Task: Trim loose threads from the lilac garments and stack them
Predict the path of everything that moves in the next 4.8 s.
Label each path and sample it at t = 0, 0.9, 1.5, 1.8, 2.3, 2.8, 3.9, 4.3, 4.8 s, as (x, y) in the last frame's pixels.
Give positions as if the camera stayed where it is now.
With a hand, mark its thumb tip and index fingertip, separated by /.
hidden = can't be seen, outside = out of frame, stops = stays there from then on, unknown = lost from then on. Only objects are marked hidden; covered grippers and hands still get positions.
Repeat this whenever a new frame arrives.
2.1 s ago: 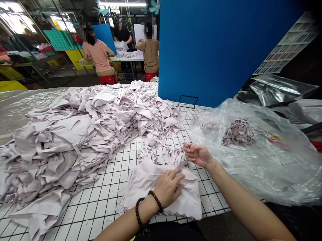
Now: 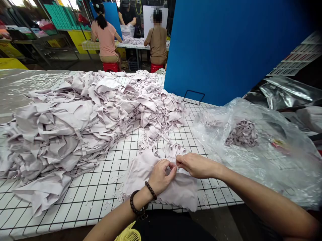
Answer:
left hand: (176, 167)/(175, 170) (176, 175)/(173, 173) (176, 174)/(173, 175) (176, 176)/(172, 171) (176, 178)/(180, 169) (147, 160)/(151, 152) (149, 159)/(149, 152) (149, 159)/(152, 161) (152, 172)/(148, 167)
right hand: (180, 166)/(181, 168) (178, 171)/(179, 175) (179, 176)/(181, 178) (186, 166)/(179, 166) (185, 152)/(184, 146) (143, 140)/(149, 143) (153, 152)/(144, 147) (149, 160)/(149, 159) (151, 165)/(151, 167)

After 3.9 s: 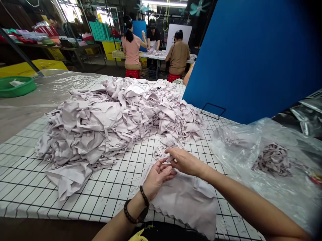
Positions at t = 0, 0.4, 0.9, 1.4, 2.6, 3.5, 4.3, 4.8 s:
lilac garment with straps: hidden hidden hidden hidden hidden (182, 129) (189, 142) (186, 141)
left hand: (170, 168)/(168, 160) (170, 167)/(171, 170) (169, 181)/(165, 175) (170, 181)/(166, 176) (169, 180)/(165, 177) (167, 140)/(162, 126) (172, 149)/(175, 145) (161, 146)/(159, 142)
right hand: (172, 161)/(165, 154) (171, 169)/(170, 168) (170, 174)/(169, 176) (169, 174)/(169, 177) (175, 175)/(171, 175) (195, 126)/(200, 125) (208, 128)/(199, 120) (205, 131)/(198, 129)

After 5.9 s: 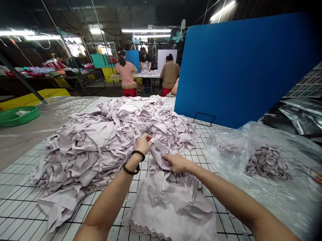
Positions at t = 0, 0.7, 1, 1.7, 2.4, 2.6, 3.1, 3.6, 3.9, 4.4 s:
lilac garment with straps: (160, 156) (170, 147) (171, 143) (178, 188) (175, 216) (179, 219) (174, 208) (173, 205) (175, 208) (176, 213)
left hand: (153, 142)/(153, 140) (142, 135)/(144, 132) (146, 129)/(146, 127) (147, 179)/(154, 176) (142, 209)/(147, 205) (162, 211)/(165, 204) (201, 216)/(205, 207) (199, 212)/(205, 206) (179, 176)/(191, 178) (196, 200)/(195, 202)
right hand: (172, 169)/(162, 162) (194, 144)/(194, 145) (200, 144)/(202, 145) (220, 204)/(215, 206) outside (211, 211)/(207, 210) (182, 166)/(182, 167) (187, 146)/(185, 150) (192, 174)/(185, 171) (198, 199)/(186, 189)

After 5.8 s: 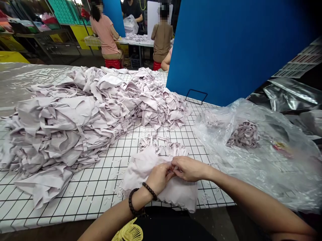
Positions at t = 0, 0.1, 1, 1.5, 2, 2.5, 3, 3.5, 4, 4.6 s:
left hand: (175, 173)/(174, 174) (175, 172)/(173, 174) (152, 158)/(157, 153) (151, 158)/(157, 153) (150, 155)/(156, 155) (154, 157)/(160, 157) (159, 163)/(162, 171) (151, 167)/(150, 162) (150, 167)/(146, 167) (151, 167)/(148, 167)
right hand: (176, 171)/(176, 173) (174, 170)/(174, 172) (148, 135)/(153, 136) (155, 113)/(154, 115) (158, 147)/(150, 143) (161, 147)/(155, 144) (156, 169)/(154, 168) (153, 160)/(154, 163) (149, 161)/(149, 165) (152, 162)/(155, 164)

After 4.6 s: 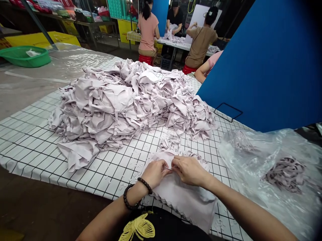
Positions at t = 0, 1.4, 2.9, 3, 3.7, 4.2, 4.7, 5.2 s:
lilac garment with straps: (182, 187) (183, 185) (179, 184) (179, 184) (172, 176) stops
lilac garment with straps: hidden hidden hidden hidden (154, 108) (182, 128) (182, 132) (183, 129)
left hand: (172, 171)/(168, 169) (172, 165)/(168, 171) (171, 167)/(168, 171) (171, 166)/(168, 171) (146, 145)/(149, 145) (173, 133)/(173, 119) (163, 120)/(156, 120) (178, 120)/(180, 113)
right hand: (176, 167)/(177, 169) (186, 162)/(178, 156) (176, 140)/(175, 138) (177, 142)/(176, 143) (161, 107)/(162, 109) (197, 124)/(198, 125) (201, 124)/(201, 126) (193, 121)/(188, 120)

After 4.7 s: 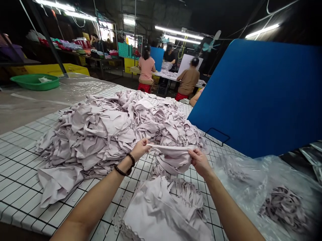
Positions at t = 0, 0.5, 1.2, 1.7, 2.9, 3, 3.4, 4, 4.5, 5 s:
lilac garment with straps: (172, 158) (172, 156) (162, 138) (159, 140) (152, 146) (152, 147) (152, 144) (150, 140) (147, 144) (159, 145)
left hand: (154, 145)/(147, 145) (167, 147)/(169, 140) (183, 122)/(175, 121) (177, 119)/(168, 121) (167, 122)/(164, 124) (167, 123)/(164, 125) (164, 123)/(161, 124) (162, 121)/(160, 122) (152, 120)/(152, 120) (134, 122)/(134, 122)
right hand: (190, 150)/(190, 152) (181, 148)/(177, 147) (167, 150)/(168, 140) (168, 142)/(170, 138) (153, 150)/(153, 142) (153, 151)/(153, 146) (160, 145)/(160, 139) (156, 146)/(155, 136) (153, 153)/(153, 152) (198, 147)/(194, 144)

